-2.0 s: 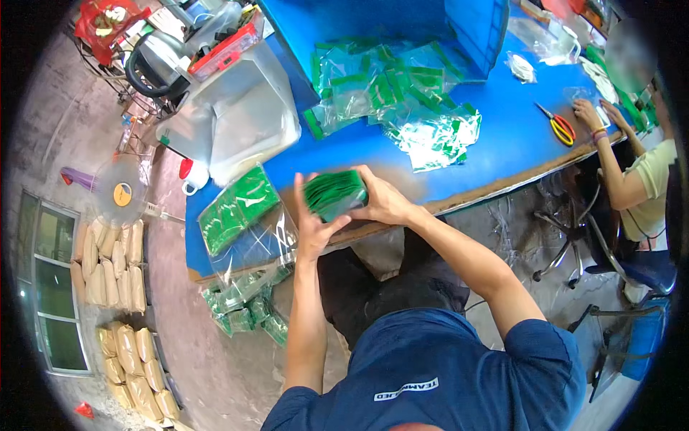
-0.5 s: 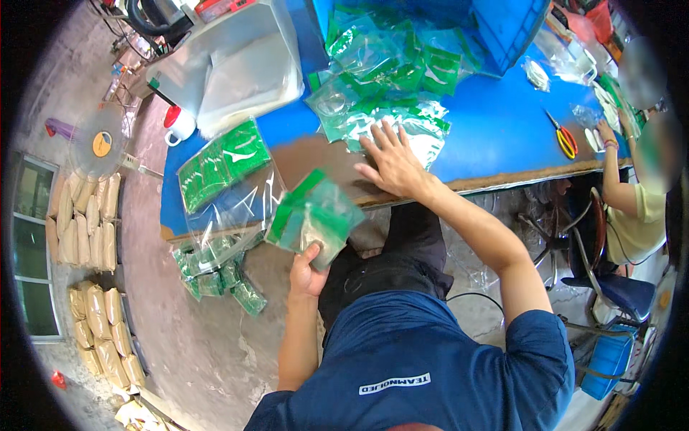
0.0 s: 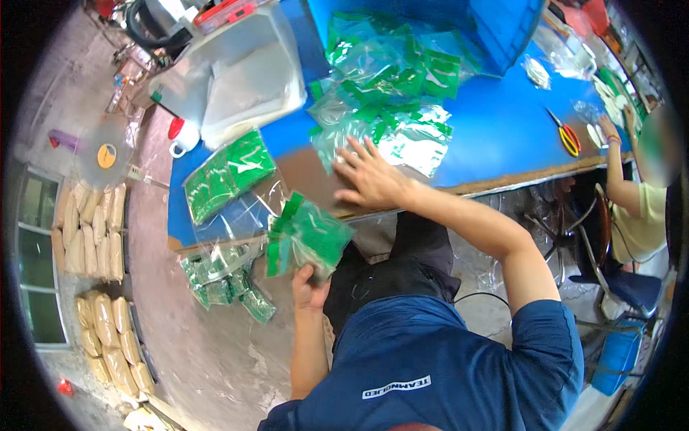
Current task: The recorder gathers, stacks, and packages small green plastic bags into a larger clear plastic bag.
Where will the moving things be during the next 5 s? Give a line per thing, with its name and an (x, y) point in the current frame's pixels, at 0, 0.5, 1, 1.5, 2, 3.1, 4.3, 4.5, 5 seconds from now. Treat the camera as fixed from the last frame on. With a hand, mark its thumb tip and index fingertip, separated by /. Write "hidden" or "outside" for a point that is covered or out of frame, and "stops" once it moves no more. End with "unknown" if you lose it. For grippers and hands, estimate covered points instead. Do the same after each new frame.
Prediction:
stack of small green plastic bags: (309, 237) (304, 243) (314, 228) (317, 228) (329, 225) (329, 236) (361, 153) (346, 147) (340, 157)
left hand: (305, 268)/(305, 241) (302, 267)/(303, 246) (313, 262)/(312, 239) (313, 263)/(316, 238) (320, 261)/(330, 235) (324, 272)/(331, 242) (370, 189)/(328, 142) (358, 177)/(311, 131) (351, 185)/(301, 133)
right hand: (337, 193)/(337, 159) (343, 188)/(342, 170) (348, 160)/(357, 133) (363, 207)/(366, 182) (395, 190)/(407, 167) (384, 192)/(399, 156) (371, 183)/(381, 124) (360, 180)/(376, 109) (354, 193)/(356, 128)

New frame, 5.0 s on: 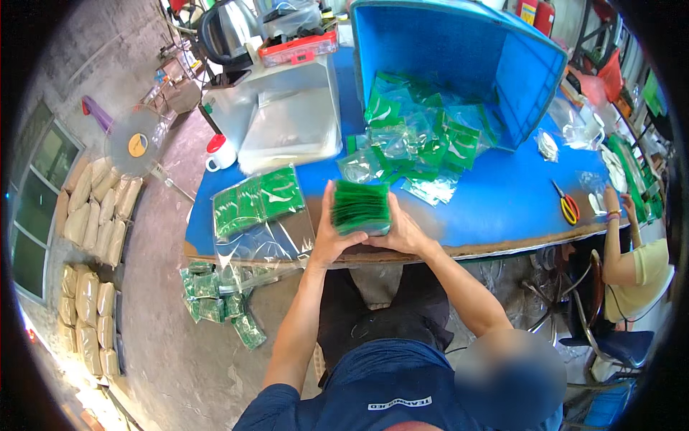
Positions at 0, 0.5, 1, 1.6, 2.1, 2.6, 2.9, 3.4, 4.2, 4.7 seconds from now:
stack of small green plastic bags: (361, 208) (369, 211) (348, 233) (372, 267) (385, 208) (387, 209) (381, 186) (341, 234) (307, 220) (301, 221)
large clear plastic bag with green packets: (262, 218) (262, 218) (262, 218) (262, 218) (262, 218) (263, 221) (276, 219) (293, 221) (305, 220) (310, 225)
left hand: (367, 233)/(330, 181) (374, 244)/(355, 198) (342, 264)/(344, 227) (351, 258)/(346, 227) (295, 258)/(280, 225) (246, 256)/(245, 248) (302, 247)/(302, 238) (297, 217)/(294, 213) (298, 216)/(290, 205) (253, 212)/(260, 199)
right hand: (368, 241)/(378, 185) (374, 245)/(383, 197) (384, 220)/(354, 256) (380, 279)/(388, 233) (385, 231)/(415, 194) (391, 226)/(416, 189) (392, 203)/(401, 170) (345, 232)/(358, 203) (305, 215)/(298, 204) (303, 199)/(328, 192)

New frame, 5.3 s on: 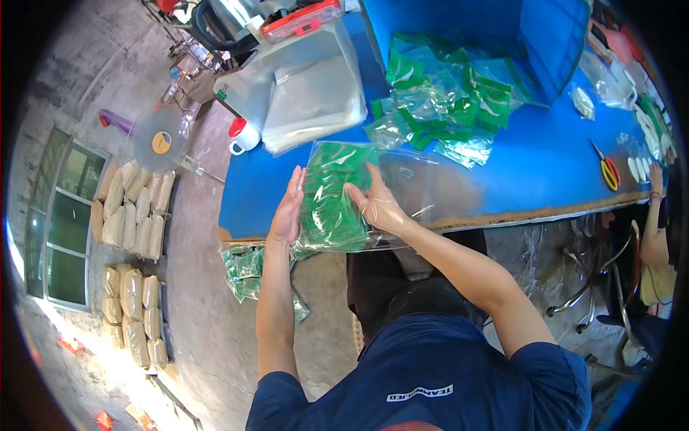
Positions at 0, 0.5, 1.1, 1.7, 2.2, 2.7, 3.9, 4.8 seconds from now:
large clear plastic bag with green packets: (361, 197) (362, 199) (359, 199) (363, 195) (364, 194) (371, 199) (376, 197) (300, 189)
loose pile of small green plastic bags: (447, 97) (447, 97) (447, 97) (447, 97) (447, 97) (447, 97) (447, 97) (462, 115)
left hand: (301, 191)/(299, 169) (312, 199)/(308, 175) (316, 207)/(306, 175) (313, 201)/(310, 169) (316, 197)/(311, 166) (333, 203)/(317, 169) (351, 190)/(351, 157) (314, 214)/(319, 190)
right hand: (347, 191)/(372, 164) (351, 192)/(357, 169) (354, 165)/(360, 171) (356, 158)/(359, 171) (359, 159)/(369, 167) (359, 200)/(363, 174) (372, 249)/(373, 239) (462, 161)/(459, 127)

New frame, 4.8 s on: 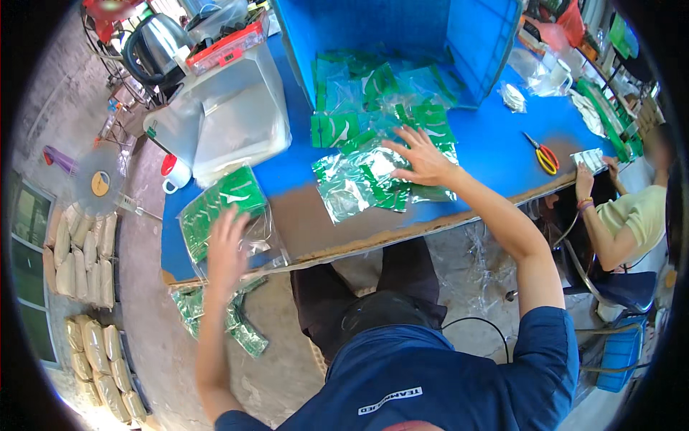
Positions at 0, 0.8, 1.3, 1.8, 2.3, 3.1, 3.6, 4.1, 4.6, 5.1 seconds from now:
stack of small green plastic bags: hidden (329, 237) (330, 253) (340, 252) (352, 281) (326, 253) (323, 253) (306, 261) (319, 263) (323, 262)
loose pile of small green plastic bags: (385, 129) (381, 113) stops
small green plastic bag: hidden hidden (364, 201) (345, 184) (368, 225) hidden hidden hidden hidden hidden
left hand: (251, 247)/(251, 222) (336, 258)/(337, 252) (336, 267)/(334, 253) (318, 258)/(338, 250) (335, 287)/(330, 276) (334, 269)/(332, 256) (328, 274)/(325, 260) (310, 281)/(310, 268) (320, 282)/(320, 267) (326, 283)/(324, 266)
right hand: (390, 173)/(385, 141) (371, 213)/(368, 189) (356, 180)/(368, 161) (370, 194)/(355, 190) (371, 247)/(359, 232) (348, 171)/(354, 154) (340, 166)/(348, 166) (377, 221)/(370, 209) (361, 165)/(373, 143) (366, 173)/(380, 147)

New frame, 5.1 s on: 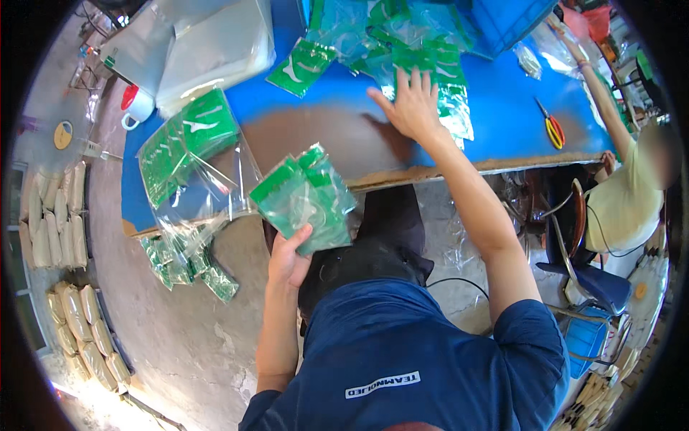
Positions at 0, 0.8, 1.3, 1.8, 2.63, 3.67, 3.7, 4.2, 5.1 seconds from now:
stack of small green plastic bags: (305, 201) (294, 206) (293, 205) (299, 208) (280, 217) (300, 202) (300, 201) (288, 211) (308, 194)
small green plastic bag: (301, 67) (301, 67) (301, 67) (301, 67) (282, 139) hidden hidden hidden hidden
small green plastic bag: hidden hidden hidden hidden hidden (375, 60) (369, 66) (342, 146) hidden
left hand: (308, 227)/(305, 206) (301, 233)/(294, 209) (299, 230)/(294, 207) (303, 238)/(298, 213) (291, 246)/(284, 221) (305, 232)/(300, 210) (306, 237)/(296, 212) (295, 253)/(299, 216) (309, 224)/(310, 204)
right hand: (367, 103)/(387, 77) (352, 109)/(370, 78) (352, 143)/(364, 120) (353, 152)/(368, 130) (307, 195)/(301, 157) (345, 109)/(360, 87) (340, 117)/(358, 91) (354, 168)/(352, 155) (368, 167)/(375, 143)

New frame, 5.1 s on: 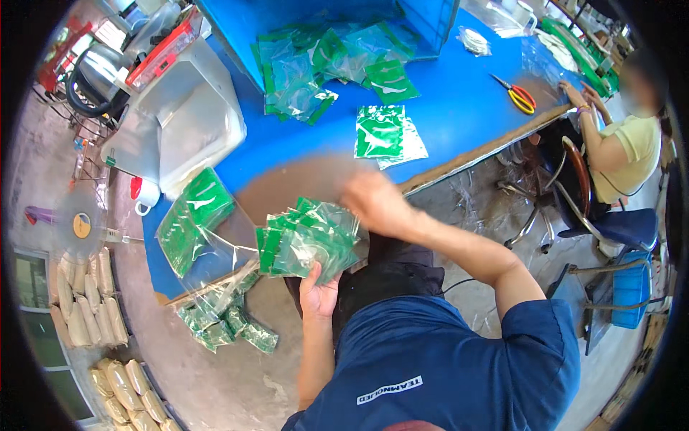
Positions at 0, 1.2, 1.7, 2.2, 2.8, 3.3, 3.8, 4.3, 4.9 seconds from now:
stack of small green plastic bags: (308, 239) (309, 232) (310, 233) (293, 225) (300, 194) (298, 195) (285, 197) (297, 258) (306, 248)
loose pile of small green plastic bags: (332, 65) (332, 65) (332, 65) (332, 65) (332, 65) (329, 59) (334, 73) (324, 88) (324, 88)
left hand: (315, 265)/(313, 247) (325, 261)/(314, 244) (324, 260)/(316, 241) (312, 258)/(301, 235) (324, 224)/(299, 189) (319, 210)/(297, 194) (310, 212)/(287, 197) (300, 284)/(304, 256) (314, 280)/(309, 254)
right hand: (348, 202)/(349, 178) (353, 156)/(354, 138) (384, 187)/(380, 173) (339, 227)/(336, 210) (324, 220)/(320, 170) (286, 65)/(305, 38) (308, 112)/(322, 82) (324, 183)/(325, 162) (333, 189)/(330, 163)

